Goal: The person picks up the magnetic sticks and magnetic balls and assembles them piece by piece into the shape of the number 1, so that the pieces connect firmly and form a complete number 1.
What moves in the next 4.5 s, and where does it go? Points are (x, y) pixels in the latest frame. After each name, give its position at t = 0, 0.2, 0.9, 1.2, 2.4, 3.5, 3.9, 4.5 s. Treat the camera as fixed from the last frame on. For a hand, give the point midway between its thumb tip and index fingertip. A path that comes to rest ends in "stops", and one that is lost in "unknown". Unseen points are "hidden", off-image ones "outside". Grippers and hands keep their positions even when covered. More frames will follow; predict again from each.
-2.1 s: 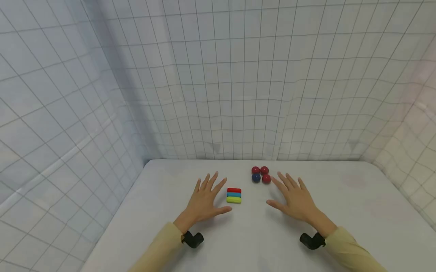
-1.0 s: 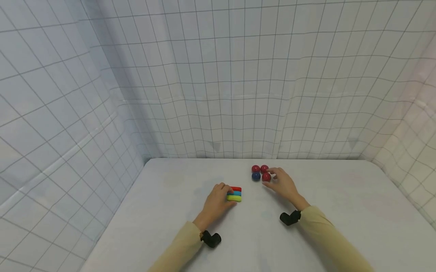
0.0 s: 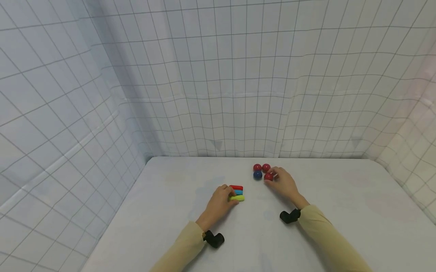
yellow magnetic stick: (237, 198) (238, 198) (245, 198) (248, 197) (255, 194) (260, 191) stops
left hand: (230, 199) (232, 200) (239, 199) (242, 198) (249, 196) (254, 193) stops

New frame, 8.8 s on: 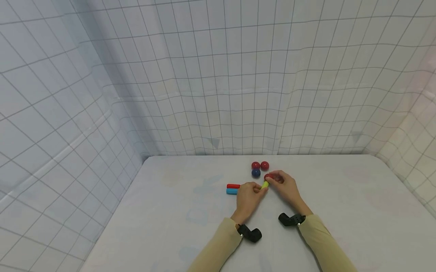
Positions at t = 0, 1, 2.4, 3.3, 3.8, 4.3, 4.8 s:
left hand: (257, 188) (255, 184) (252, 172) (252, 173) (252, 174) (251, 176) (250, 178)

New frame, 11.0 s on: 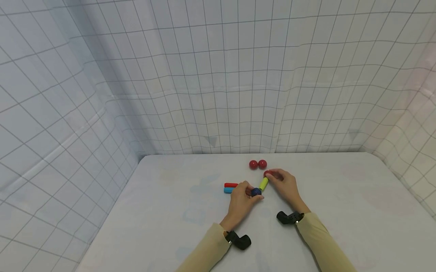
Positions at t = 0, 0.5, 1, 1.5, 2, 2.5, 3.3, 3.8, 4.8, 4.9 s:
right hand: (261, 173) (261, 173) (261, 173) (261, 173) (260, 174) (261, 173) (262, 172) (264, 172) (265, 188) (263, 190)

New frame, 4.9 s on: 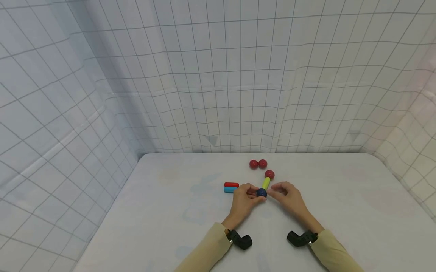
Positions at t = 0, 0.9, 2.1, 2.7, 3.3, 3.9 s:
dark blue magnetic ball: (262, 193) (263, 193) (265, 193) (266, 193) (269, 192) (270, 190)

